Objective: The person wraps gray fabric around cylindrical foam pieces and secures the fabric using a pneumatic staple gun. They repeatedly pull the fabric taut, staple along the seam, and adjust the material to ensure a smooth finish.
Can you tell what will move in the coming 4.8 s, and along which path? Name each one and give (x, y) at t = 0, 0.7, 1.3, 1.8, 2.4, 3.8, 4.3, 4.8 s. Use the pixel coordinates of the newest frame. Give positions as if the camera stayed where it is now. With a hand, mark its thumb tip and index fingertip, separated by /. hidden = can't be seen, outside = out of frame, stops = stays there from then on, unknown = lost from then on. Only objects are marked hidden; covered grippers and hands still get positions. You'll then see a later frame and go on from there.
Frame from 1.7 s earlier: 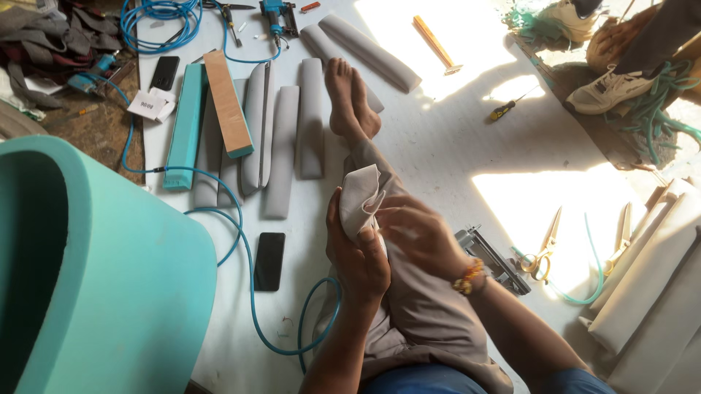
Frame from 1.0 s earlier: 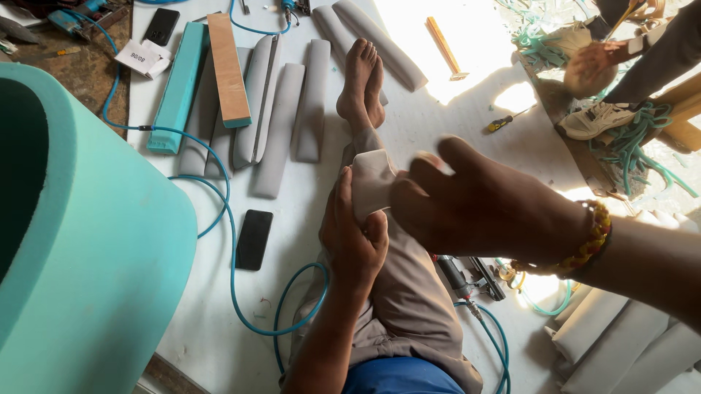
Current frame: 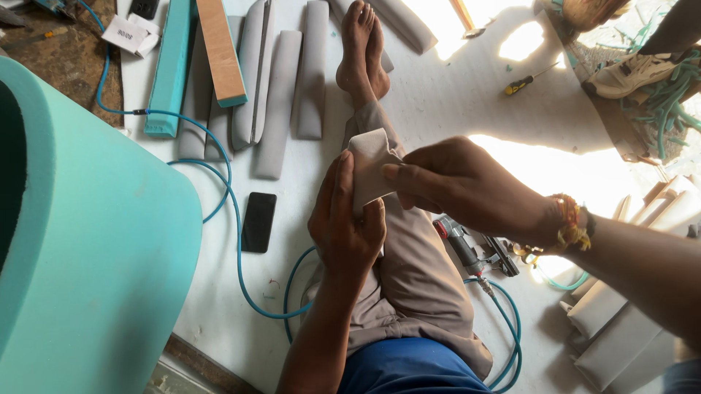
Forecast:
gray fabric-wrapped foam and wood strip: (370, 172) (363, 209) (360, 214) (364, 227) (343, 228) (392, 280) (433, 290) (443, 322)
gray and red pneumatic staple gun: (473, 244) (473, 244) (473, 244) (481, 236) (501, 202) (484, 234) (513, 234) (513, 234)
left hand: (367, 192)/(344, 153) (369, 230)/(338, 164) (350, 228)/(314, 188) (350, 235)/(306, 202) (328, 231)/(285, 203) (400, 289)/(360, 246) (398, 282)/(421, 257) (437, 288)/(430, 293)
right hand: (397, 173)/(402, 205) (385, 230)/(384, 259) (366, 244)/(368, 269) (455, 252)/(474, 246) (508, 232)/(514, 209) (471, 241)/(481, 233) (492, 312)/(493, 228) (452, 316)/(468, 289)

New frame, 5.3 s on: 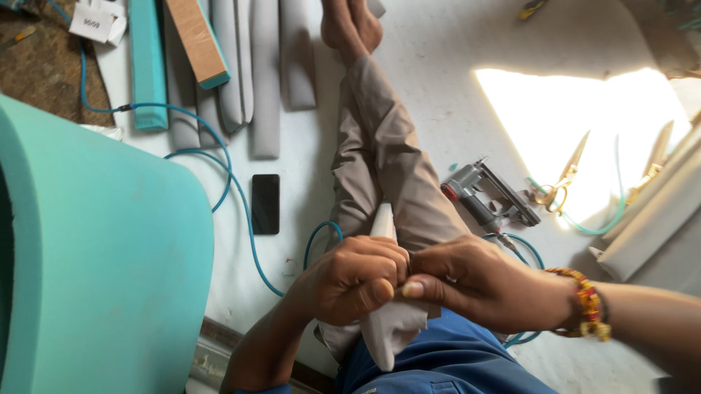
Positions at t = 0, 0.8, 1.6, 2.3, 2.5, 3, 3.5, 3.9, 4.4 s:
gray fabric-wrapped foam and wood strip: (388, 312) (390, 324) (355, 160) (356, 169) (358, 170) (355, 174) (339, 174) (350, 177) (338, 181)
gray and red pneumatic staple gun: (486, 197) (486, 197) (486, 197) (486, 197) (530, 177) (672, 78) (507, 171) (518, 164) (538, 139)
left hand: (390, 293)/(373, 298) (435, 389)/(359, 297) (334, 164)/(335, 128) (344, 136)/(314, 139) (350, 137)/(318, 138) (355, 144)/(320, 138) (357, 154)/(324, 144) (355, 149)/(323, 142) (323, 171)/(289, 134)
right hand: (407, 293)/(421, 299) (380, 286)/(393, 282) (360, 154)/(373, 157) (489, 176)/(507, 173) (478, 215)/(499, 209) (524, 211)/(543, 172) (455, 254)/(457, 234) (454, 243)/(454, 216) (474, 219)/(477, 186)

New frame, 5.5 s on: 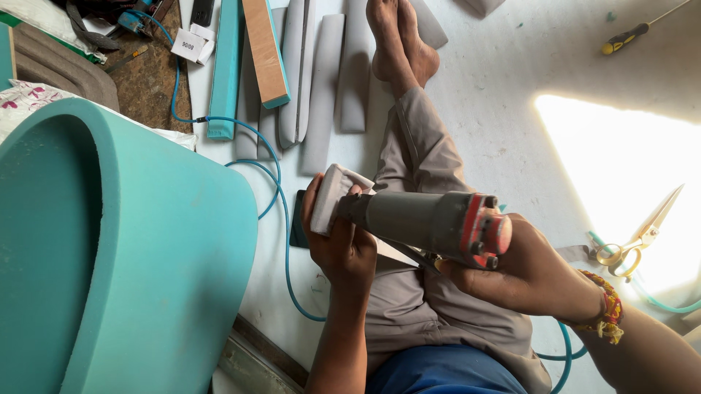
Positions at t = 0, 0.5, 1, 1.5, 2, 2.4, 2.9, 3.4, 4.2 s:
gray fabric-wrapped foam and wood strip: (342, 206) (372, 212) (398, 216) (506, 242) (425, 224) (383, 227) (424, 183) (475, 95) (408, 159)
gray and red pneumatic staple gun: (427, 228) (523, 174) (536, 221) (543, 216) stops
left hand: (351, 207)/(357, 187) (394, 225)/(361, 204) (395, 258)/(410, 173) (524, 310)/(530, 198) (450, 254)/(429, 185) (397, 253)/(378, 189) (377, 234)/(372, 198) (400, 161)/(427, 97) (383, 174)/(393, 154)
right hand: (450, 278)/(449, 259) (522, 215)/(535, 171) (510, 227)/(526, 218) (635, 214)/(620, 208) outside (564, 270)/(559, 241) (545, 116)/(503, 116) (512, 92)/(489, 66) (433, 178)/(432, 149)

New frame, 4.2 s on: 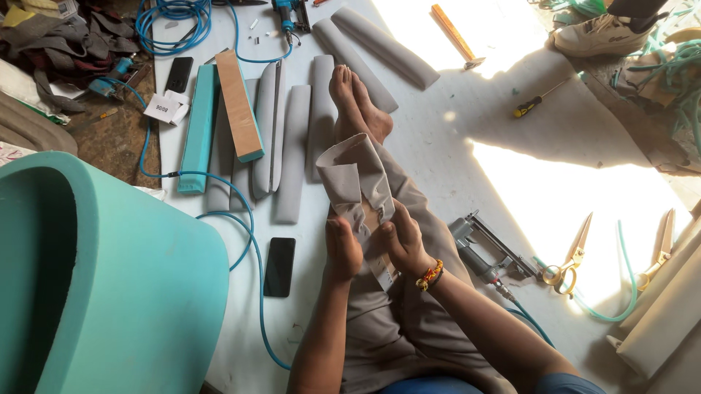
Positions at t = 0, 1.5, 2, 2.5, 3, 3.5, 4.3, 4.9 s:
gray fabric-wrapped foam and wood strip: (363, 206) (354, 184) (377, 199) (373, 224) (370, 231) (354, 258) (333, 255) (320, 250)
gray and red pneumatic staple gun: (489, 250) (489, 250) (489, 250) (489, 250) (489, 250) (489, 250) (478, 221) (403, 305)
left hand: (341, 221)/(350, 203) (363, 211)/(337, 183) (365, 223)/(350, 183) (380, 250)/(351, 189) (374, 249)/(337, 206) (334, 268)/(310, 238) (327, 271)/(300, 241) (318, 268)/(284, 239)
right hand: (386, 222)/(382, 196) (363, 193)/(398, 214) (404, 209)/(391, 223) (404, 243)/(401, 269) (388, 255)/(382, 278) (448, 231)/(452, 234) (485, 249)/(493, 213) (430, 344)/(413, 306)

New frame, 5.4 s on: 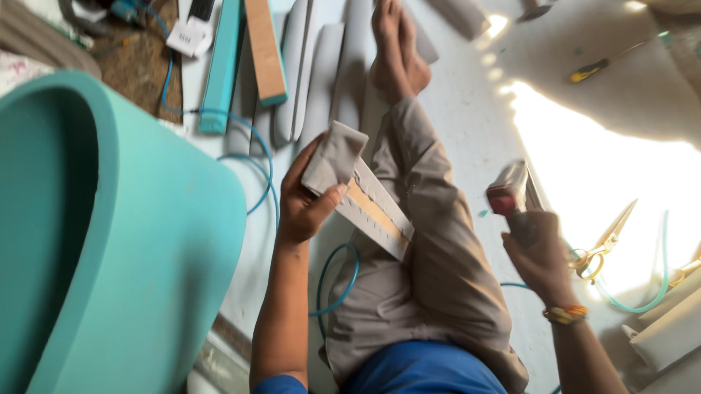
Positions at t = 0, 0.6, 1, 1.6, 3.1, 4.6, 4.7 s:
gray fabric-wrapped foam and wood strip: (350, 186) (401, 208) (372, 188) (416, 201) (397, 210) (397, 184) (393, 178)
gray and red pneumatic staple gun: (515, 202) (625, 244) (625, 244) (625, 244) (625, 244) (525, 246) (541, 221)
left hand: (338, 190)/(327, 136) (386, 224)/(388, 156) (367, 204)/(388, 141) (377, 221)/(429, 174) (414, 239)/(397, 167) (401, 150)/(377, 136) (400, 151)/(374, 136)
right hand: (505, 237)/(527, 219) (459, 196)/(460, 170) (389, 175)/(395, 199) (418, 230)/(438, 250) (412, 207)/(419, 224) (506, 251)/(530, 244) (531, 245)/(555, 231)

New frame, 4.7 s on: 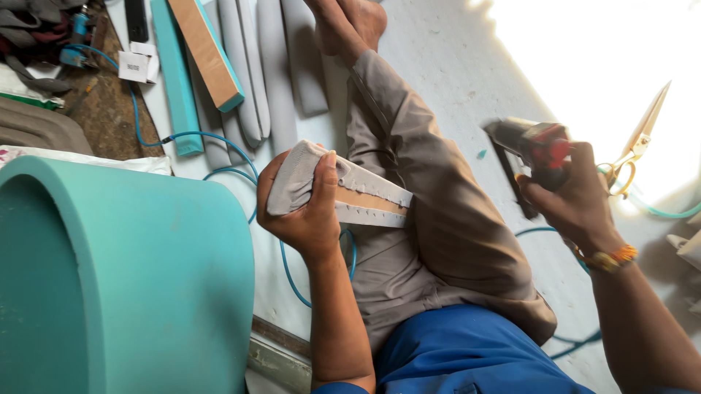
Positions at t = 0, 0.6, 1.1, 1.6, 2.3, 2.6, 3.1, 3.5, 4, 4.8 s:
gray fabric-wrapped foam and wood strip: (332, 186) (310, 195) (333, 195) (325, 196) (313, 210) (303, 217) (331, 214) (333, 209) (329, 197) (337, 198)
gray and red pneumatic staple gun: (531, 159) (406, 232) (464, 180) (521, 174) (483, 191) (483, 191) (483, 191) (498, 167) (478, 157) (474, 158)
left hand: (329, 157)/(297, 152) (335, 176)/(303, 165) (330, 167)/(301, 162) (365, 212)/(274, 158) (345, 227)/(287, 185) (322, 240)/(279, 188) (333, 199)/(306, 184) (339, 196)/(306, 183) (325, 183)/(294, 166) (349, 185)/(307, 164)
right hand: (526, 190)/(550, 164) (422, 281)/(421, 224) (455, 215)/(461, 192) (498, 189)/(506, 175) (337, 221)/(338, 206) (331, 228)/(327, 217) (399, 188)/(397, 183) (483, 195)/(498, 181) (502, 199)/(497, 168) (491, 196)/(501, 157)

